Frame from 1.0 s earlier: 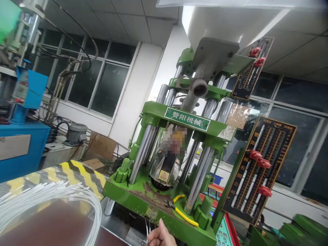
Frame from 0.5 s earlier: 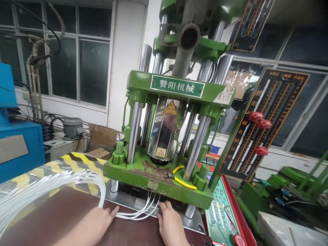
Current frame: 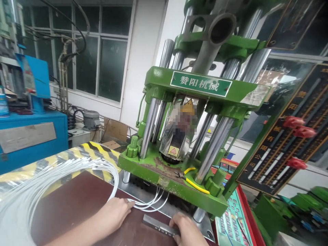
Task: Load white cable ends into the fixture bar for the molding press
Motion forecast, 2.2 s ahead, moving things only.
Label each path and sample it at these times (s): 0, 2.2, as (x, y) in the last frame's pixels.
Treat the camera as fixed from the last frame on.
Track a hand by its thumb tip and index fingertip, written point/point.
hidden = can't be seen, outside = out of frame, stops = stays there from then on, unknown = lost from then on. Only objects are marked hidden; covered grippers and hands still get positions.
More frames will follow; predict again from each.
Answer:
right hand: (183, 240)/(172, 229) outside

